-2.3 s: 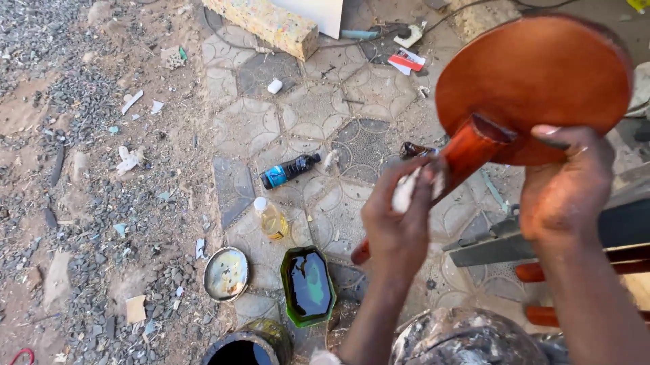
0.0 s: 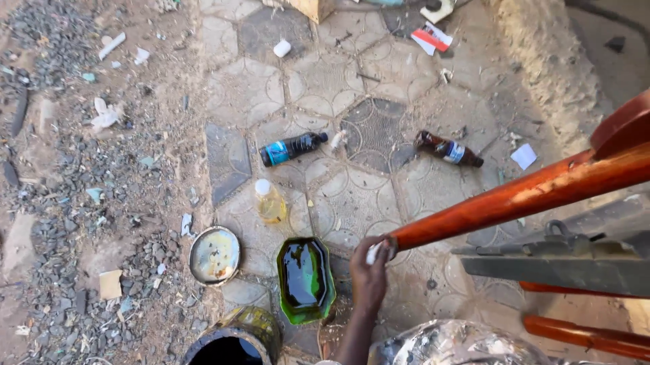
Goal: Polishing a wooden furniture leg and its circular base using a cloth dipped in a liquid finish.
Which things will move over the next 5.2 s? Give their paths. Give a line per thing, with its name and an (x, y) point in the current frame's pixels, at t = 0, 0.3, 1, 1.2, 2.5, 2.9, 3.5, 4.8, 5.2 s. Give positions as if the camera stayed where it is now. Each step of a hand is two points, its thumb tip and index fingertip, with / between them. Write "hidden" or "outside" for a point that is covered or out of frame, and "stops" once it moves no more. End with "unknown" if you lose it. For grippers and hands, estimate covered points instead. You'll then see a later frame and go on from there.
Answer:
red-brown wooden leg with circular base: hidden (617, 171) (628, 177) (622, 178) outside (635, 190) (615, 186) (649, 277) (628, 210)
stained white polishing cloth: (379, 252) (388, 249) (377, 258) (515, 225) (381, 269) (367, 277) (335, 303) (513, 343) outside
left hand: (385, 244)/(388, 241) (396, 244)/(399, 239) (379, 250)/(368, 247) (514, 221)/(512, 207) (385, 259)/(389, 260) (361, 264)/(356, 264) (344, 297)/(321, 284) (530, 336)/(519, 281) outside

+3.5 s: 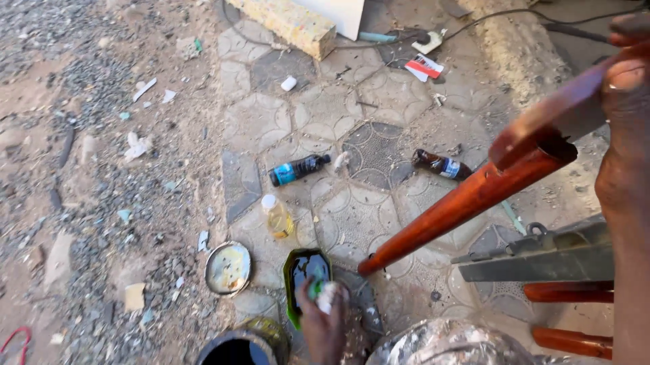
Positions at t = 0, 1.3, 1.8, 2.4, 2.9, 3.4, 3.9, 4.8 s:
red-brown wooden leg with circular base: (530, 162) (536, 223) (529, 177) (502, 150) (514, 163) (541, 197) (565, 218) (510, 211)
stained white polishing cloth: (328, 297) (435, 282) (635, 272) (554, 197) (565, 232) (541, 199) (531, 194) (493, 170)
left hand: (335, 290)/(315, 280) (443, 272)/(438, 232) (598, 282)/outside (583, 221)/(554, 204) (536, 225)/(572, 204) (545, 231)/(571, 216) (548, 230)/(563, 234) (511, 193)/(508, 182)
right hand: (617, 83)/(619, 41) outside/(634, 91) (623, 150)/(543, 137) (572, 148)/(535, 147) (601, 140)/(527, 136) (645, 141)/(554, 130) outside/(624, 139) outside/(583, 135)

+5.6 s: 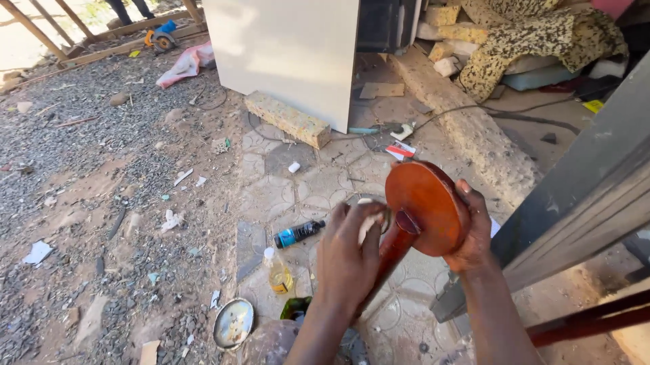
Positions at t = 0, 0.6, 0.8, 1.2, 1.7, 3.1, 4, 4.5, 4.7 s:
red-brown wooden leg with circular base: (408, 225) (420, 209) (425, 213) (431, 204) (420, 209) (407, 220) (409, 215) (406, 191) (409, 220)
stained white polishing cloth: (372, 218) (392, 236) (398, 242) (413, 221) (387, 207) (377, 230) (422, 247) (476, 210) (474, 208)
left hand: (376, 223)/(382, 208) (408, 249)/(407, 243) (408, 256)/(407, 235) (409, 249)/(423, 221) (400, 209)/(392, 205) (382, 239)/(385, 227) (433, 250)/(435, 240) (467, 230)/(484, 218) (423, 153)/(427, 137)
right hand: (460, 178)/(430, 173) (466, 173)/(435, 166) (475, 174)/(444, 169) (471, 170)/(441, 166) (468, 166)/(443, 165) (459, 174)/(439, 174) (463, 171)/(423, 172) (441, 176)/(408, 172) (438, 179)/(413, 168)

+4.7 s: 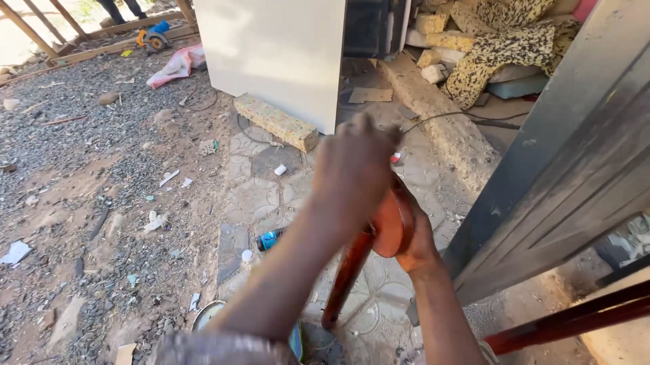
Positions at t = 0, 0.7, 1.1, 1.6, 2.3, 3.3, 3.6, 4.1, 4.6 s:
red-brown wooden leg with circular base: (378, 229) (401, 186) (410, 181) (406, 184) (393, 222) (392, 241) (397, 238) (392, 236) (396, 187)
stained white polishing cloth: (427, 220) (416, 214) (437, 204) (416, 214) (359, 261) (391, 298) (364, 293) (379, 291) (429, 217)
left hand: (386, 164)/(392, 148) (402, 231)/(427, 231) (415, 223)/(436, 221) (408, 234)/(430, 226) (370, 270)/(373, 256) (383, 280)/(386, 285) (360, 269)/(366, 281) (396, 286)/(397, 289) (429, 231)/(441, 225)
right hand: (406, 189)/(384, 178) (396, 180)/(382, 163) (406, 179)/(382, 164) (394, 205)/(380, 170) (434, 187)/(396, 177) (452, 189)/(404, 176) (454, 187)/(412, 166) (442, 187)/(400, 165) (432, 194)/(404, 187)

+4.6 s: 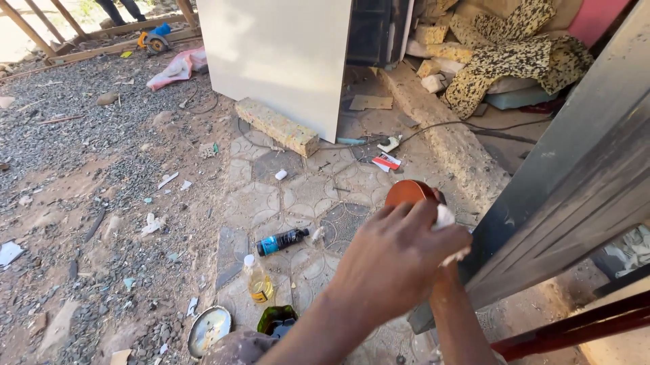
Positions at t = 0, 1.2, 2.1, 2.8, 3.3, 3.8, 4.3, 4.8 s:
red-brown wooden leg with circular base: (404, 197) (385, 224) (385, 226) (380, 228) (372, 226) (381, 225) (364, 221) (344, 198)
stained white polishing cloth: (447, 229) (334, 174) (344, 217) (341, 179) (331, 186) (354, 200) (248, 264) (283, 339)
left hand: (446, 243)/(460, 238) (348, 173)/(346, 169) (349, 195)/(353, 204) (352, 190)/(352, 184) (343, 186)/(343, 184) (359, 213)/(364, 197) (258, 260)/(247, 258) (287, 346)/(287, 342)
right hand: (442, 204)/(412, 197) (454, 193)/(424, 186) (457, 191)/(422, 182) (451, 198)/(416, 192) (441, 195)/(403, 187) (443, 193)/(411, 184) (435, 192)/(402, 176) (397, 166)/(372, 153)

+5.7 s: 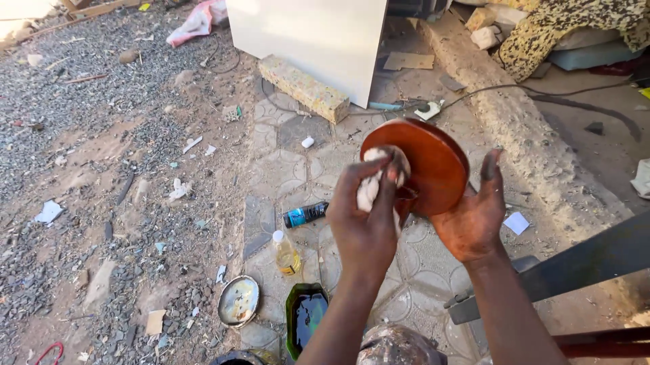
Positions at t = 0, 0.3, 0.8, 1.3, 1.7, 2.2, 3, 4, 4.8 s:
red-brown wooden leg with circular base: (411, 191) (422, 187) (431, 196) (399, 201) (403, 172) (404, 202) (414, 197) (445, 201) (436, 206)
stained white polishing cloth: (380, 176) (390, 158) (406, 174) (363, 178) (406, 204) (368, 183) (435, 239) (454, 113) (377, 163)
left hand: (390, 172)/(389, 166) (405, 172)/(417, 165) (419, 179)/(427, 178) (373, 183)/(371, 174) (405, 222)/(415, 206) (371, 202)/(378, 183) (445, 239)/(438, 227) (471, 113)/(467, 120) (380, 148)/(383, 155)
right hand: (494, 152)/(426, 143) (500, 160)/(438, 153) (508, 169)/(439, 155) (498, 171)/(420, 155) (502, 172)/(421, 161) (512, 166)/(442, 153) (529, 175)/(437, 164) (557, 180)/(469, 158) (557, 179)/(472, 161)

